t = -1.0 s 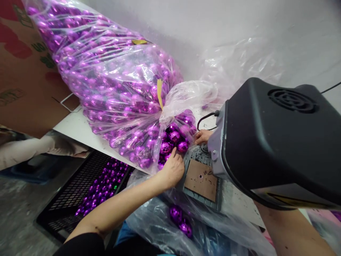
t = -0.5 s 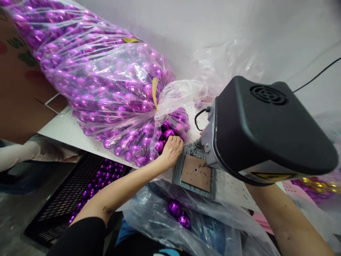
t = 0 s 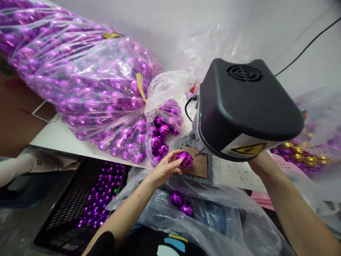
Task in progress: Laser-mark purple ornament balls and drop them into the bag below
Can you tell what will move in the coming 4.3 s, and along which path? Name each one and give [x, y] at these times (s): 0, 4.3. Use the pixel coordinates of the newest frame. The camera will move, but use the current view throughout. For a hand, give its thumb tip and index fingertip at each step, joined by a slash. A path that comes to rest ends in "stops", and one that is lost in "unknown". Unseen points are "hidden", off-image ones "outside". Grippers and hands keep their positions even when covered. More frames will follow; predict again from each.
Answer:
purple faceted ornament ball: [185, 160] [205, 200]
left hand: [184, 160]/[184, 152] [192, 160]/[191, 147]
right hand: [235, 139]/[229, 138] [287, 105]/[269, 112]

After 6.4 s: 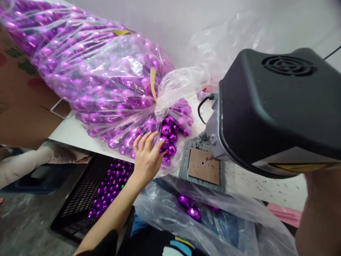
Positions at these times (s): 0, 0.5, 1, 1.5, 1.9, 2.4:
purple faceted ornament ball: [164, 144] [178, 149] [188, 162] [196, 167] [197, 161] [203, 160]
left hand: [161, 150]/[163, 140] [182, 160]/[176, 139] [188, 167]/[187, 152] [198, 167]/[198, 156] [203, 167]/[200, 153] [206, 166]/[203, 156]

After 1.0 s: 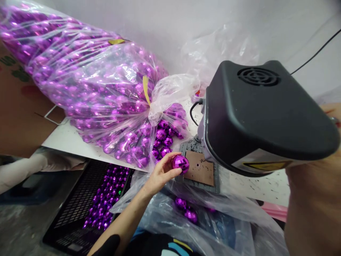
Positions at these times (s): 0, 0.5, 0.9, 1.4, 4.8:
purple faceted ornament ball: [181, 164] [190, 169] [192, 163] [197, 162] hidden
red machine lever handle: [336, 124] [328, 125] [326, 125] [327, 125] hidden
left hand: [181, 170]/[181, 155] [192, 169]/[192, 159] [197, 169]/[194, 156] [201, 168]/[198, 158] [175, 155]/[173, 142]
right hand: [295, 115]/[283, 114] [292, 109]/[283, 117] [305, 107]/[288, 122] [301, 108]/[284, 120] [315, 129]/[290, 132]

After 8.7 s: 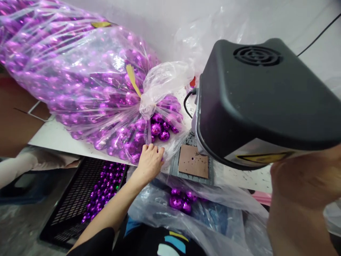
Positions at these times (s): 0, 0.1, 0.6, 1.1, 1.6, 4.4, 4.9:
purple faceted ornament ball: [159, 156] [162, 151] [164, 148] [179, 154] [189, 155] [194, 173] [202, 204]
left hand: [162, 159]/[164, 149] [165, 154]/[167, 145] [165, 151]/[168, 143] [175, 149]/[180, 144] [194, 162]/[193, 152] [200, 182]/[199, 164] [170, 138]/[175, 132]

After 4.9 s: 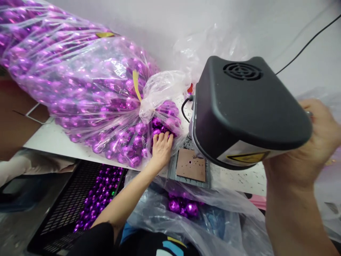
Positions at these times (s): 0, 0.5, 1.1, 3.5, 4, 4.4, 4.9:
purple faceted ornament ball: [164, 137] [171, 143] [188, 159] [194, 161] hidden hidden hidden
purple faceted ornament ball: hidden hidden [159, 152] [159, 152] [159, 152] [171, 151] [182, 159]
left hand: [168, 142]/[173, 136] [168, 141]/[169, 134] [192, 163]/[190, 154] [199, 167]/[196, 153] [169, 165]/[174, 154] [174, 155]/[171, 143] [181, 157]/[183, 151]
right hand: [282, 107]/[269, 117] [288, 103]/[268, 117] [291, 101]/[270, 118] unknown

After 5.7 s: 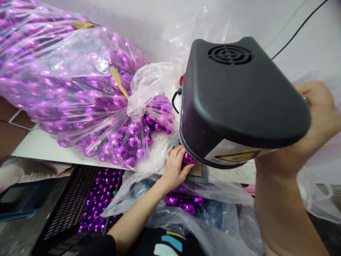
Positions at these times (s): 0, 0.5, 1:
red machine lever handle: [307, 101] [277, 154] [258, 189]

